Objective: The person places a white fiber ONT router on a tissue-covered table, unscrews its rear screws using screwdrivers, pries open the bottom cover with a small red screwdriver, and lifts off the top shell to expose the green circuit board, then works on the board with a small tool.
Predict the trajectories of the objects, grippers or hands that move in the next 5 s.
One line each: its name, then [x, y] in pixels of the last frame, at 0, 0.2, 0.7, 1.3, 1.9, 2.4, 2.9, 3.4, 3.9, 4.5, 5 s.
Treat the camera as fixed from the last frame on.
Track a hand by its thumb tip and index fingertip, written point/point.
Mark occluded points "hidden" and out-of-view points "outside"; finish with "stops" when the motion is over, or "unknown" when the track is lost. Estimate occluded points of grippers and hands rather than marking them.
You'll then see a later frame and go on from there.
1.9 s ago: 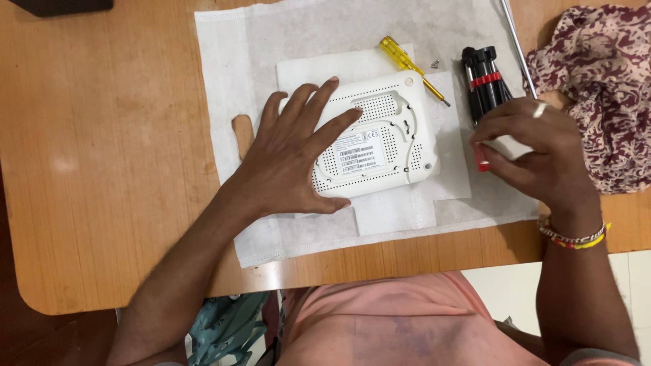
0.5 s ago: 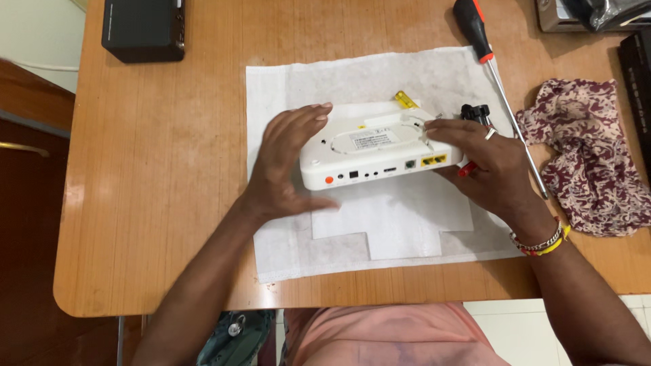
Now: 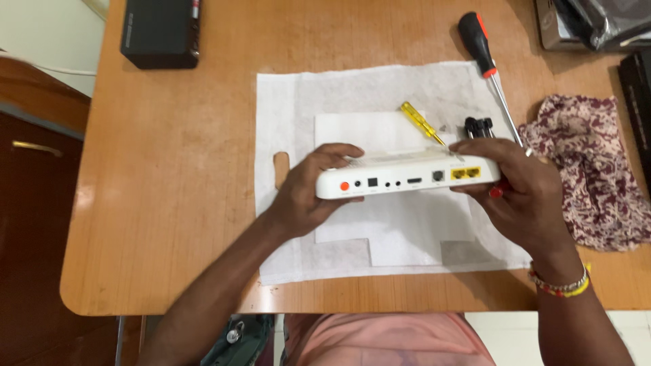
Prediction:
white router body with circuit board: [407, 177] [411, 177] [412, 181] [396, 183] [396, 182] [396, 183] [396, 183] [395, 184] [391, 184] [382, 184] [387, 179]
white vented router cover: [405, 159] [410, 162] [408, 164] [384, 166] [364, 166] [360, 166] [358, 164] [359, 165] [357, 165] [354, 165] [351, 164]
small red screwdriver: [495, 191] [494, 192] [572, 180] [433, 169] [410, 159] [407, 160] [403, 162] [411, 165] [411, 171] [411, 177] [403, 163]
left hand: [360, 197]/[345, 164] [367, 199]/[353, 165] [373, 200]/[359, 187] [371, 199]/[353, 191] [374, 197]/[355, 190] stops
right hand: [451, 181]/[461, 149] [453, 185]/[461, 153] [509, 199]/[524, 156] [416, 175]/[413, 161] [402, 163]/[398, 145] [398, 168]/[393, 151] [398, 170]/[392, 155] [400, 173]/[396, 159] [399, 175]/[394, 167] [398, 177]/[387, 172] [392, 167]/[381, 159]

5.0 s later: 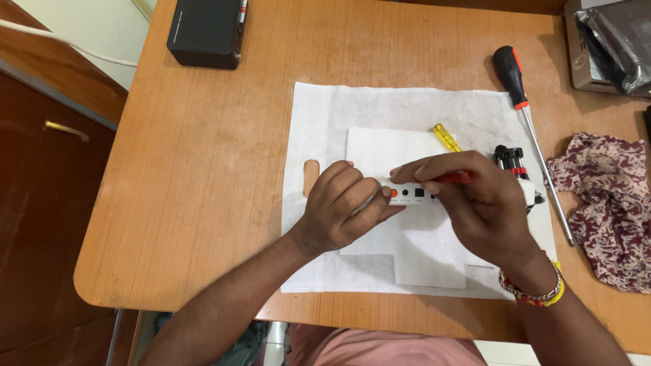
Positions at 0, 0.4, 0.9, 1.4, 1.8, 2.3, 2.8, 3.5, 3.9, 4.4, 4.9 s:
white router body with circuit board: [419, 194] [416, 195] [415, 194] [416, 193] [413, 193] [419, 190] [443, 188] [439, 186] [448, 184] stops
white vented router cover: [384, 176] [386, 177] [387, 175] [388, 174] [389, 174] [386, 169] [424, 170] [437, 166] [445, 167] stops
small red screwdriver: [444, 179] [447, 182] [446, 180] [448, 181] [440, 187] [441, 173] [498, 173] [471, 195] [579, 169] [562, 166] [540, 167]
left hand: [402, 207]/[387, 200] [404, 205]/[386, 198] [404, 204]/[386, 197] [405, 204]/[384, 197] [406, 202]/[384, 195] [405, 200]/[385, 193] [406, 200]/[387, 191] [405, 199]/[387, 188] stops
right hand: [430, 182]/[422, 173] [430, 187]/[426, 180] [431, 183]/[428, 176] [434, 184]/[426, 176] [428, 187]/[420, 176] [434, 175]/[424, 168] [481, 179]/[477, 165] [472, 208]/[472, 204] [564, 174]/[584, 150] [546, 174]/[554, 152] [527, 180]/[522, 165]

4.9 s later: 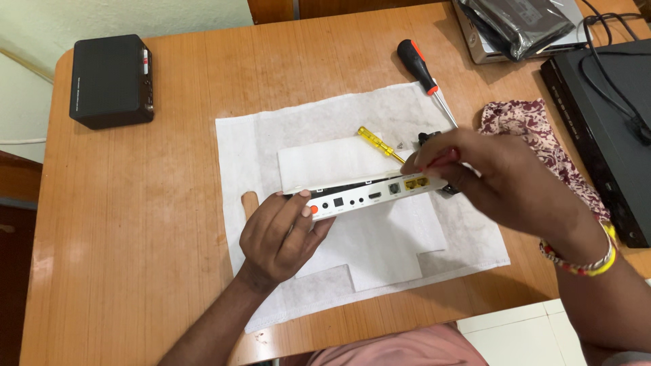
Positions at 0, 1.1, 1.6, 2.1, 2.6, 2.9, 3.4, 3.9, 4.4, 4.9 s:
white router body with circuit board: [366, 195] [371, 201] [373, 203] [370, 213] [374, 212] [364, 209] [361, 217] [363, 229] [352, 232] [351, 233]
white vented router cover: [360, 179] [363, 183] [366, 184] [365, 188] [372, 196] [364, 208] [361, 216] [363, 229] [352, 232] [351, 233]
small red screwdriver: [439, 161] [490, 171] [479, 174] [440, 202] [496, 166] [446, 212] [438, 213] [431, 200] [395, 147] [348, 147]
left hand: [334, 215]/[309, 211] [337, 218]/[311, 217] [338, 222]/[313, 220] [330, 220]/[312, 220] [344, 248]/[316, 244] [334, 248]/[313, 241] [299, 267]/[269, 228] [305, 222]/[300, 215] [304, 210]/[301, 205] [302, 214]/[301, 201]
right hand: [432, 174]/[424, 162] [480, 177]/[486, 161] [467, 184]/[470, 168] [446, 214]/[442, 200] [477, 176]/[467, 170] [419, 218]/[425, 182] [410, 235]/[427, 177] [404, 218]/[411, 177] [393, 157]/[387, 158] [344, 142]/[343, 146]

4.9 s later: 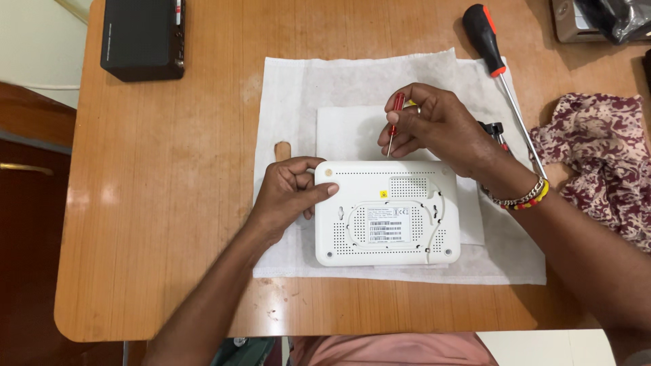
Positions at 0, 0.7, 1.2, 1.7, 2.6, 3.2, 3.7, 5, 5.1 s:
white router body with circuit board: [387, 213] [385, 213] [385, 214] [382, 213] [382, 212] [381, 212] [383, 213] [422, 181] [424, 184]
white vented router cover: [387, 213] [385, 213] [385, 214] [382, 213] [382, 212] [381, 212] [383, 213] [430, 207] [429, 208]
small red screwdriver: [395, 119] [401, 126] [370, 136] [385, 130] [414, 123] [411, 118] [403, 121] [560, 166] [570, 169]
left hand: [336, 188]/[335, 173] [335, 185]/[333, 175] [337, 177]/[333, 173] [335, 177]/[331, 175] [333, 176]/[331, 169] [332, 177]/[331, 167] [334, 179]/[333, 168] [366, 213]/[347, 201] [366, 212]/[343, 204]
right hand: [391, 112]/[388, 117] [395, 121]/[393, 128] [367, 147]/[361, 136] [377, 132]/[375, 128] [411, 113]/[401, 115] [409, 107]/[399, 110] [401, 112]/[391, 112] [584, 167]/[570, 141] [591, 171]/[581, 146]

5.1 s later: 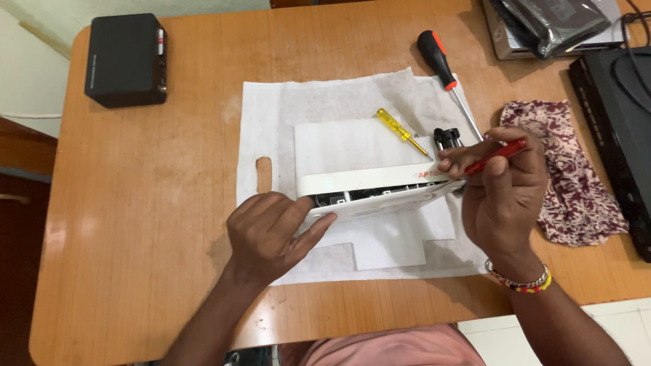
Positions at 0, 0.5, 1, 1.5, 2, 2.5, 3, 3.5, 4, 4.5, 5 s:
white router body with circuit board: [376, 183] [374, 183] [379, 180] [373, 178] [374, 175] [363, 147] [361, 195] [362, 194] [363, 196] [366, 197] [369, 205]
white vented router cover: [382, 204] [379, 202] [383, 199] [378, 199] [378, 197] [363, 175] [360, 196] [360, 194] [362, 196] [362, 196] [366, 189]
small red screwdriver: [488, 160] [505, 155] [485, 171] [458, 129] [545, 131] [440, 193] [429, 198] [425, 191] [431, 189] [448, 188] [452, 169]
left hand: [329, 213]/[306, 206] [326, 215]/[302, 209] [328, 210]/[306, 199] [329, 212]/[313, 199] [328, 211]/[315, 199] [326, 196]/[302, 144] [329, 199]/[305, 164] [328, 198]/[293, 160] [321, 205]/[294, 155] [323, 194]/[295, 154] [314, 180]/[306, 151]
right hand: [502, 159]/[495, 140] [509, 157]/[509, 140] [475, 173]/[478, 160] [447, 140]/[440, 134] [513, 146]/[510, 136] [420, 206]/[432, 141] [406, 199]/[418, 176] [406, 194]/[414, 179] [408, 193]/[422, 155] [416, 191]/[425, 161] [426, 176]/[420, 160]

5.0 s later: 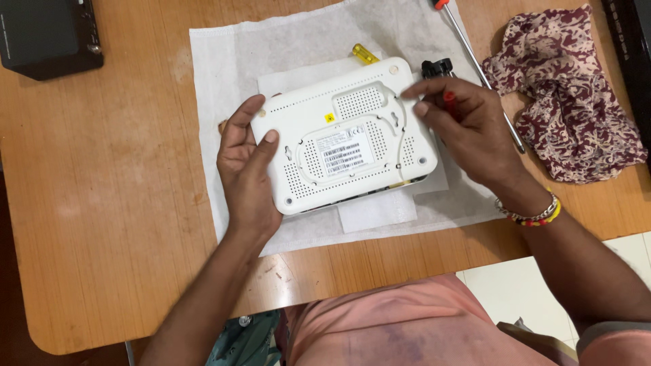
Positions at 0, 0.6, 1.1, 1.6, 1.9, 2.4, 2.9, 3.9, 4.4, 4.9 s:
white vented router cover: [344, 137] [348, 129] [350, 102] [354, 90] [350, 107] [348, 124] [364, 144] [329, 98] [341, 58] [333, 58]
small red screwdriver: [449, 100] [461, 125] [473, 96] [474, 81] [476, 93] [508, 115] [449, 202] [423, 81] [439, 57] [436, 62]
left hand: [280, 135]/[265, 99] [256, 122]/[272, 97] [219, 153]/[281, 107] [268, 132]/[281, 136] [264, 143]/[274, 130] [264, 147]/[256, 129] [271, 146]/[255, 132] [257, 134]/[260, 130] [265, 97]/[266, 121] [306, 122]/[302, 110]
right hand: [417, 112]/[408, 92] [417, 113]/[412, 98] [444, 78]/[427, 72] [431, 74]/[431, 77] [431, 78]/[429, 78] [439, 119]/[447, 109] [428, 199]/[420, 181] [398, 97]/[425, 90] [410, 68]/[436, 83] [400, 74]/[416, 90]

